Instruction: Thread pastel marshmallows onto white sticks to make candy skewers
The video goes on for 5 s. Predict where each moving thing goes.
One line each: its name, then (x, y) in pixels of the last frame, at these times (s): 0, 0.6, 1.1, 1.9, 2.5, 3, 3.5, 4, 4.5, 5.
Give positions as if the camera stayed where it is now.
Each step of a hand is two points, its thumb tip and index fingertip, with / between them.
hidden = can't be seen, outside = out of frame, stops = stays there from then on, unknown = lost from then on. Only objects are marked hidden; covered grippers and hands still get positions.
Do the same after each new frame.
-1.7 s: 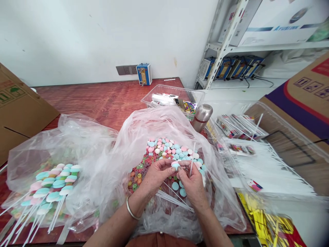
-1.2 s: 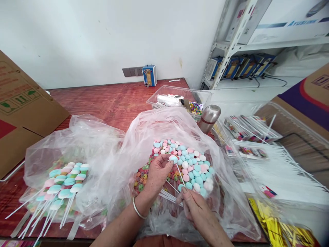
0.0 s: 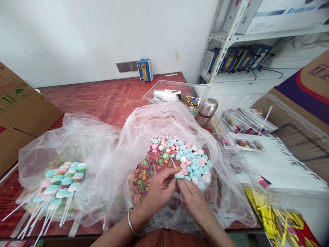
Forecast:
white candy skewer stick: (177, 172) (188, 175) (187, 176) (186, 178) (188, 176) (183, 153) (193, 154) (191, 158) (189, 161) (183, 174)
blue and white marshmallow: (180, 176) (190, 177) (187, 175) (187, 178) (189, 177) (182, 151) (193, 153) (190, 155) (188, 157) (184, 176)
blue and white marshmallow: hidden hidden hidden hidden hidden hidden (183, 157) (185, 159) (183, 162) (173, 154)
left hand: (173, 179)/(178, 168) (176, 162)/(179, 163) (179, 165)/(182, 161) (181, 165)/(178, 166) (188, 167)/(186, 173) (177, 156)/(180, 157) (180, 158)/(181, 154) (184, 163)/(184, 159) (185, 164)/(182, 160) (175, 156)/(174, 152)
right hand: (179, 177)/(180, 190) (195, 185)/(191, 181) (191, 184)/(186, 185) (191, 187)/(188, 192) (193, 183)/(190, 190) (185, 161)/(182, 158) (191, 157)/(189, 161) (186, 162)/(186, 163) (187, 165)/(183, 166) (186, 185)/(184, 195)

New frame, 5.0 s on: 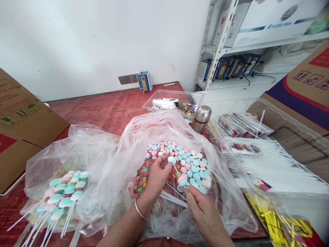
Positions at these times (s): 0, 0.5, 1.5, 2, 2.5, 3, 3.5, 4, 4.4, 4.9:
white candy skewer stick: (181, 179) (182, 180) (177, 181) (172, 184) (168, 188) (168, 189) (167, 191) (166, 192) (164, 192) (164, 195)
blue and white marshmallow: (182, 181) (183, 181) (179, 182) (174, 185) (170, 189) (170, 191) (169, 192) (168, 193) (166, 194) (165, 196)
blue and white marshmallow: (172, 160) (174, 162) (171, 174) (166, 178) (162, 182) (161, 184) (160, 185) (159, 186) (158, 187) (156, 189)
left hand: (173, 162)/(172, 157) (177, 165)/(175, 160) (141, 170)/(146, 167) (140, 178)/(145, 179) (141, 186)/(144, 186) (146, 182)/(149, 182) (142, 193)/(145, 193) (142, 184)/(143, 184) (143, 190)/(146, 191) (148, 185)/(145, 185)
right hand: (185, 190)/(183, 201) (183, 188)/(181, 200) (182, 187)/(186, 198) (176, 191)/(180, 201) (174, 195)/(178, 205) (175, 197)/(178, 206) (173, 198)/(177, 208) (173, 198)/(175, 208) (171, 200)/(173, 208) (170, 201)/(171, 210)

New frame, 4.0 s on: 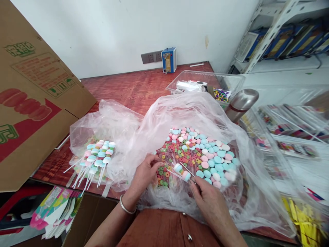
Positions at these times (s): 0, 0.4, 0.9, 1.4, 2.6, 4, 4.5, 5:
white candy skewer stick: (185, 175) (183, 175) (182, 177) (184, 175) (187, 173) (205, 159) (212, 163) (209, 162)
blue and white marshmallow: (187, 176) (185, 177) (183, 178) (185, 176) (187, 174) (205, 158) (213, 162) (210, 161)
blue and white marshmallow: (178, 168) (176, 168) (175, 170) (176, 167) (180, 165) (199, 152) (211, 152) (207, 152)
left hand: (161, 163)/(162, 163) (161, 168)/(164, 169) (167, 165)/(164, 164) (160, 161)/(164, 158) (177, 161)/(173, 161) (198, 172)/(202, 175) (205, 171)/(204, 167) (209, 172)/(204, 164)
right hand: (192, 182)/(192, 190) (190, 182)/(190, 190) (189, 183)/(188, 191) (190, 181)/(189, 189) (192, 181)/(191, 189) (207, 164)/(206, 167) (213, 168)/(210, 172) (205, 167)/(201, 167)

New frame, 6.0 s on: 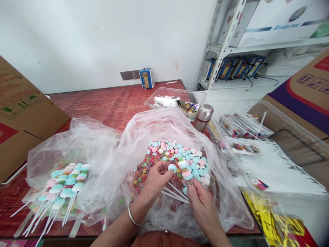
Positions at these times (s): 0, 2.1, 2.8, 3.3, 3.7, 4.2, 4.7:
white candy skewer stick: (187, 176) (150, 202) (105, 196) (77, 192) stops
blue and white marshmallow: (187, 176) (148, 191) hidden hidden hidden hidden hidden
blue and white marshmallow: (184, 165) (146, 180) hidden hidden hidden hidden hidden
blue and white marshmallow: (172, 168) (145, 170) hidden hidden hidden hidden hidden
white candy skewer stick: hidden hidden hidden hidden (215, 205) (200, 183) (196, 184)
right hand: (186, 186)/(184, 193) (160, 196)/(156, 197) (177, 192)/(175, 198) (192, 195)/(186, 191) (212, 199)/(210, 199) (196, 180)/(194, 182) (190, 182)/(184, 183)

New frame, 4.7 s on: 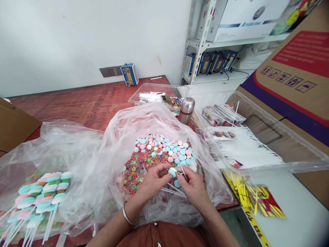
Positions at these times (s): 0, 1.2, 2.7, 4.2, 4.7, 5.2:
white candy skewer stick: (184, 173) (197, 197) (170, 188) (195, 177) (194, 170) (196, 171)
blue and white marshmallow: (173, 172) (163, 163) (165, 169) (181, 172) (180, 168) (182, 168)
left hand: (175, 175)/(173, 169) (168, 165)/(164, 161) (168, 174)/(166, 167) (168, 172)/(169, 175) (168, 169)/(171, 171) (168, 165)/(168, 163)
right hand: (178, 172)/(173, 174) (186, 186)/(180, 182) (171, 190)/(162, 184) (191, 171)/(186, 180) (189, 164)/(186, 172) (200, 166)/(196, 171)

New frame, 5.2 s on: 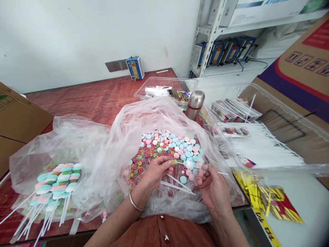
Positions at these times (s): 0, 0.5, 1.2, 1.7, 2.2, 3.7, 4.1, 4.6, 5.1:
white candy skewer stick: (204, 169) (198, 173) (171, 177) (181, 168) (187, 145) (183, 164) (185, 166) (185, 168) (175, 172)
blue and white marshmallow: (189, 165) (183, 165) (166, 163) (180, 167) (186, 142) (183, 162) (184, 164) (184, 165) (176, 172)
pastel marshmallow: hidden hidden hidden hidden hidden (171, 144) (174, 147) (178, 153) (168, 164)
green gummy ring: (175, 162) (171, 159) (175, 161) (178, 163) hidden (180, 158) (181, 159) (181, 161) (173, 169)
left hand: (174, 162)/(174, 159) (170, 157)/(170, 155) (165, 153)/(169, 157) (178, 156)/(181, 155) (177, 155)/(178, 156) (174, 145)/(172, 143) (177, 149)/(175, 146) (178, 157)/(180, 151) (136, 169)/(142, 163)
right hand: (208, 164)/(204, 168) (200, 170)/(194, 172) (182, 180)/(175, 176) (183, 171)/(179, 176) (185, 148)/(185, 151) (185, 169)/(186, 180) (186, 168)/(180, 174) (183, 170)/(177, 173) (180, 179)/(182, 187)

